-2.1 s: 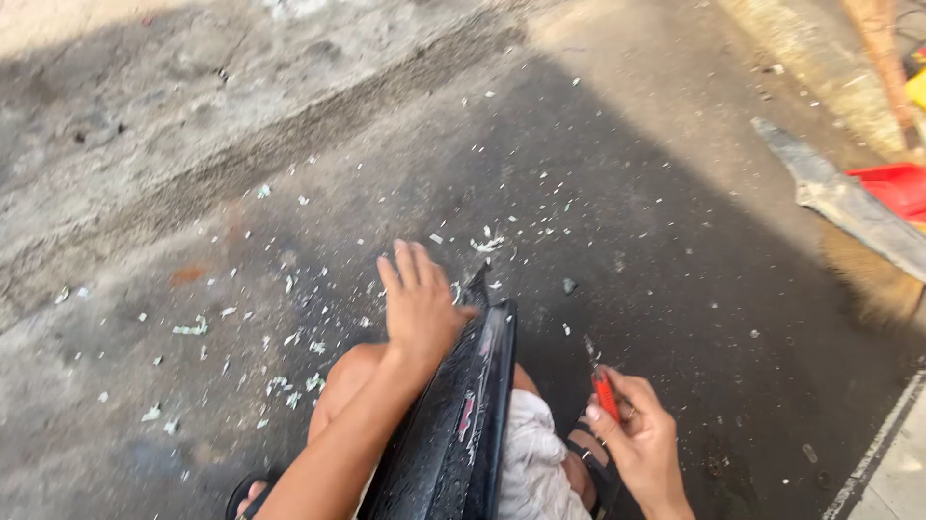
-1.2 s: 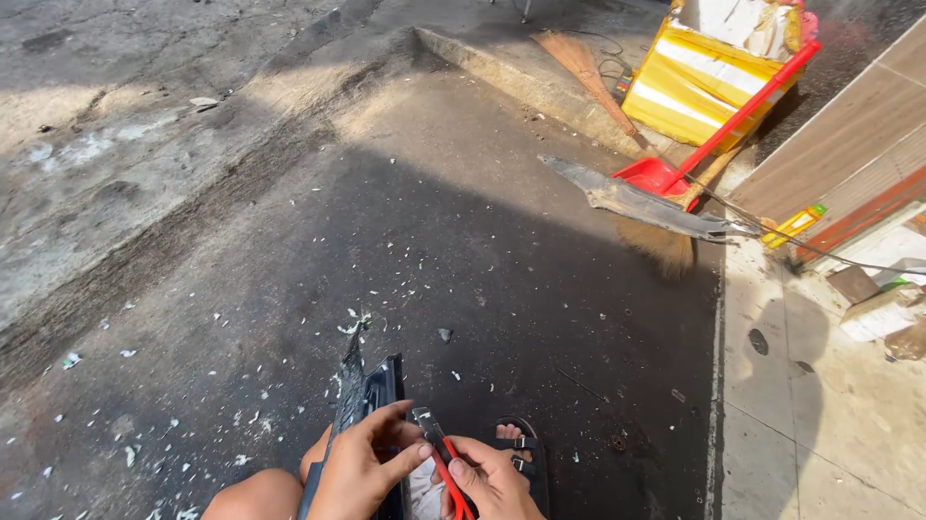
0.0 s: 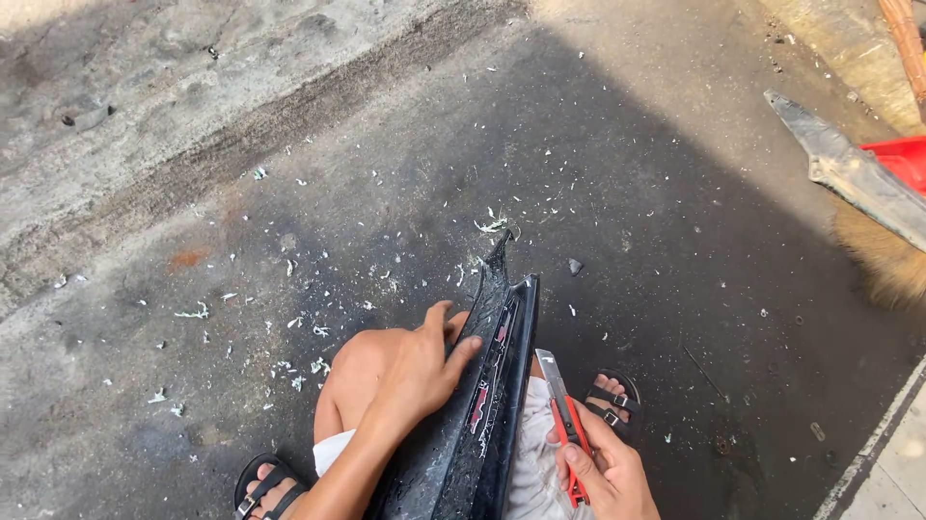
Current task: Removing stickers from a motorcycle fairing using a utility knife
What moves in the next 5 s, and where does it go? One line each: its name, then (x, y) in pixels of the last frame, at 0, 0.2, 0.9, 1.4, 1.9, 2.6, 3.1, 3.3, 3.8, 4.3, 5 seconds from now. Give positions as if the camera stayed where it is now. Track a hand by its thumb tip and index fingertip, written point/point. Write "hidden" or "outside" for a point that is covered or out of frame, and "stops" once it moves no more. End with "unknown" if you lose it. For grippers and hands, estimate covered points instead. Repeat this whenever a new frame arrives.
black motorcycle fairing panel: (466, 433) (481, 445) (388, 280) (458, 417) (457, 433) (447, 423) (444, 416) (446, 410) (448, 422) (440, 419) (439, 418)
red utility knife: (567, 426) (566, 427) (594, 374) (543, 416) (538, 446) (517, 429) (508, 426) (506, 423) (537, 418) (517, 412) (529, 416)
left hand: (469, 342)/(442, 307) (508, 381)/(504, 352) (246, 111)/(259, 139) (416, 377)/(395, 357) (424, 437)/(352, 383) (486, 449)/(365, 368) (474, 436)/(371, 372) (473, 435)/(374, 370) (489, 443)/(371, 378) (481, 437)/(367, 383) (478, 437)/(366, 382)
right hand: (568, 449)/(565, 404) (566, 451)/(563, 407) (603, 401)/(599, 352) (543, 436)/(522, 395) (544, 471)/(527, 447) (521, 450)/(504, 426) (510, 445)/(498, 425) (507, 441)/(495, 424) (530, 446)/(508, 436) (503, 444)/(492, 424) (516, 443)/(503, 426)

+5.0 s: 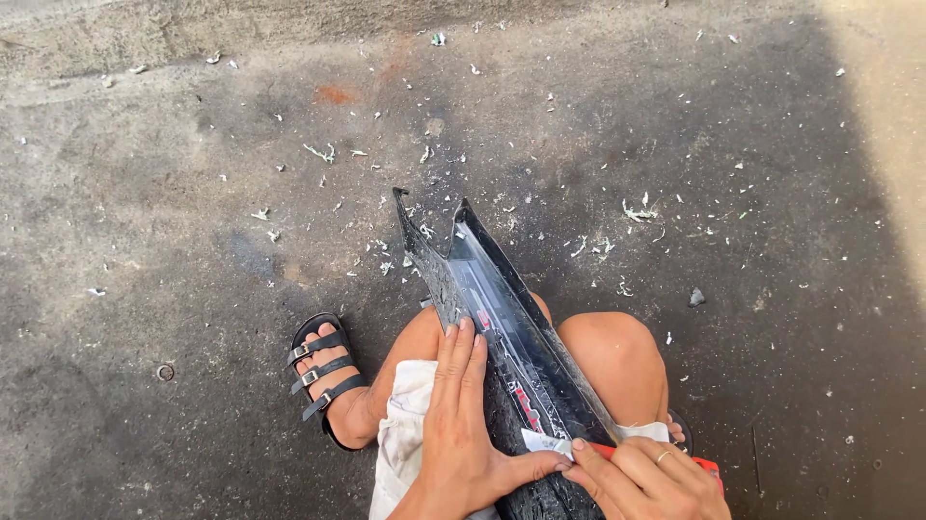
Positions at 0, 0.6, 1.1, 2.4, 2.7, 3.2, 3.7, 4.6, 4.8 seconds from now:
black motorcycle fairing panel: (543, 422) (538, 416) (538, 425) (532, 424) (537, 432) (558, 474) (557, 491) (560, 481) (557, 483)
red utility knife: (613, 455) (622, 426) (623, 424) (618, 428) (624, 438) (605, 412) (599, 436) (604, 426) (616, 453)
left hand: (568, 460)/(483, 340) (572, 443)/(481, 347) (584, 451)/(479, 349) (569, 449)/(481, 358) (577, 461)/(485, 365) (559, 428)/(484, 362) (459, 286)/(401, 238) (500, 253)/(473, 234) (496, 254)/(471, 236)
right hand: (584, 468)/(581, 447) (586, 451)/(583, 426) (590, 456)/(586, 432) (583, 456)/(580, 435) (590, 465)/(590, 444) (568, 431)/(568, 413) (558, 449)/(558, 434) (563, 436)/(569, 422) (579, 464)/(582, 445)

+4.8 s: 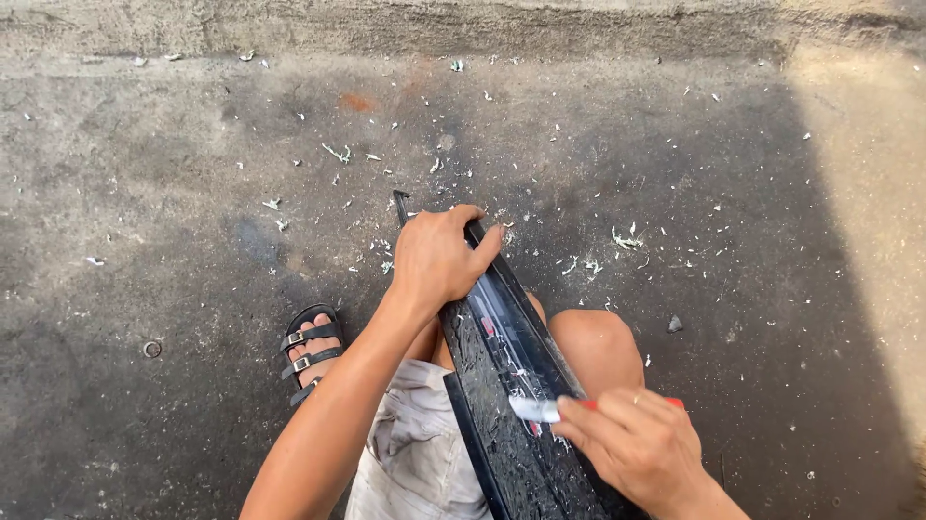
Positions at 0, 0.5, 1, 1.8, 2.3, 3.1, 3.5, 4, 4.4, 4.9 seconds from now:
black motorcycle fairing panel: (538, 445) (537, 440) (547, 438) (547, 436) (563, 446) (574, 452) (572, 423) (585, 399) (587, 405) (606, 409)
red utility knife: (593, 409) (592, 389) (581, 353) (574, 354) (562, 324) (582, 333) (698, 471) (580, 468) (588, 452) (607, 456)
left hand: (496, 230)/(473, 219) (477, 218)/(478, 197) (479, 222)/(482, 184) (465, 207)/(470, 204) (463, 223)/(475, 217) (466, 228)/(479, 210) (376, 265)/(375, 247) (365, 368)/(325, 355) (495, 451)/(505, 348) (555, 482)/(539, 360)
right hand: (560, 420)/(563, 403) (557, 399)/(560, 382) (541, 354)/(548, 343) (537, 362)/(542, 352) (528, 333)/(529, 314) (546, 341)/(550, 328) (680, 469)/(687, 450) (569, 486)/(574, 449) (577, 469)/(575, 439) (584, 470)/(581, 447)

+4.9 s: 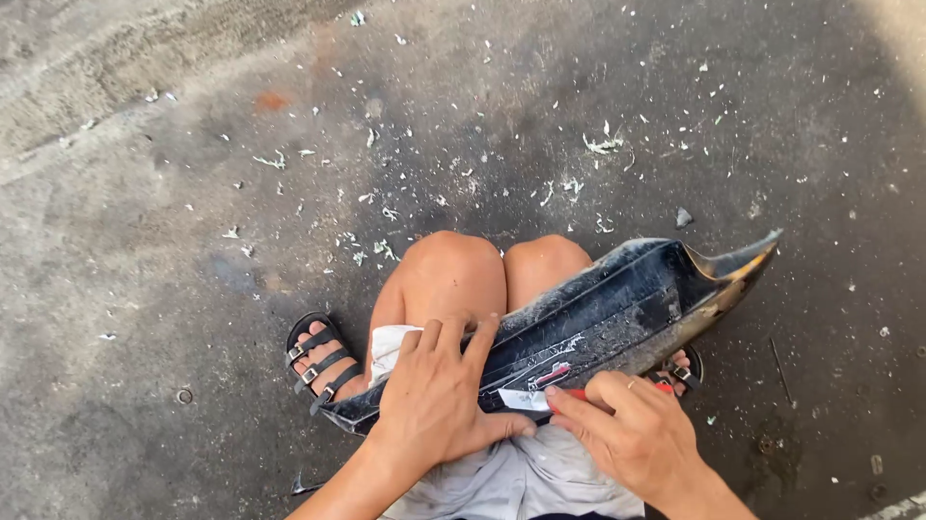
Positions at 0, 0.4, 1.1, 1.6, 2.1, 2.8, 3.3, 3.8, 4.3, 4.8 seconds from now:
black motorcycle fairing panel: (572, 347) (577, 341) (575, 325) (570, 326) (567, 324) (527, 325) (533, 321) (515, 305) (509, 305) (502, 307)
red utility knife: (582, 396) (581, 386) (589, 381) (586, 389) (589, 385) (578, 420) (533, 398) (528, 385) (534, 367) (544, 346)
left hand: (533, 433)/(489, 316) (536, 423)/(500, 313) (546, 395)/(497, 310) (548, 390)/(496, 308) (552, 379)/(493, 310) (478, 419)/(429, 333) (490, 413)/(461, 306) (490, 391)/(447, 302) (508, 365)/(431, 323) (503, 360)/(432, 331)
right hand: (561, 414)/(549, 394) (559, 408)/(553, 388) (561, 397)/(558, 374) (564, 393)/(565, 375) (569, 382)/(572, 366) (564, 430)/(564, 404) (508, 414)/(503, 389) (506, 399)/(496, 371) (516, 376)/(515, 353) (524, 345)/(525, 328)

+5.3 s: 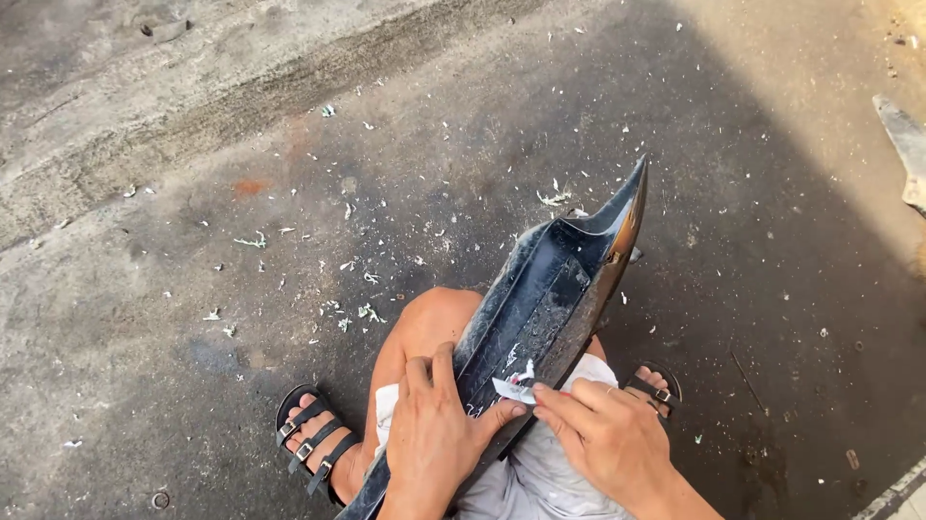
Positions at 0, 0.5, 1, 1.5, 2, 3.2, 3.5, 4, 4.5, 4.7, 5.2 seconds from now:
red utility knife: (564, 404) (565, 368) (575, 386) (584, 365) (567, 415) (522, 437) (529, 438) (538, 419) (540, 403) (543, 401) (589, 395)
left hand: (524, 408)/(446, 348) (511, 394)/(449, 353) (511, 401)/(447, 361) (513, 406)/(448, 363) (529, 430)/(452, 348) (487, 473)/(435, 397) (491, 471)/(436, 399) (501, 444)/(420, 426) (494, 436)/(423, 434) (494, 436)/(419, 421) (486, 499)/(416, 429)
right hand: (544, 411)/(541, 392) (544, 373)/(543, 357) (558, 389)/(555, 367) (564, 364)/(566, 346) (550, 422)/(545, 399) (510, 464)/(493, 446) (513, 465)/(495, 442) (515, 441)/(504, 415) (518, 428)/(509, 409) (521, 426)/(513, 407) (582, 412)/(575, 381)

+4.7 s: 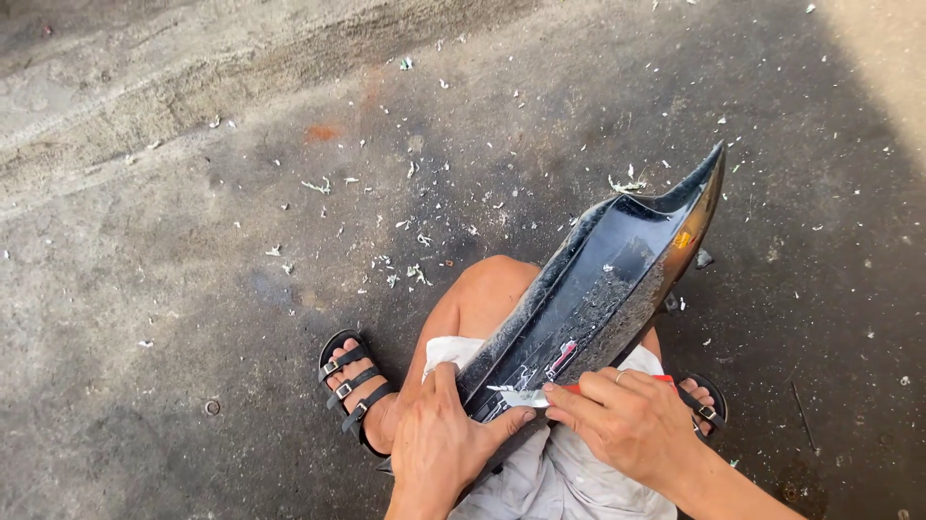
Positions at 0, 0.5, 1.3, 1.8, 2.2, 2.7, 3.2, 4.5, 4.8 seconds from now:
black motorcycle fairing panel: (582, 318) (563, 330) (559, 310) (560, 311) (557, 310) (561, 310) (564, 316) (560, 308) (558, 303)
red utility knife: (584, 390) (635, 395) (567, 486) (565, 468) (570, 466) (572, 464) (576, 477) (574, 439) (572, 457)
left hand: (525, 412)/(454, 380) (506, 469)/(450, 386) (532, 491)/(472, 365) (520, 486)/(485, 369) (528, 477)/(483, 369) (534, 459)/(479, 371) (540, 482)/(475, 381) (550, 436)/(462, 380) (544, 454)/(463, 373)
right hand: (556, 409)/(551, 389) (624, 410)/(623, 377) (550, 510)/(553, 459) (545, 494)/(553, 447) (546, 490)/(563, 444) (550, 482)/(568, 444) (556, 499)/(564, 447) (557, 449)/(581, 420) (552, 470)/(575, 440)

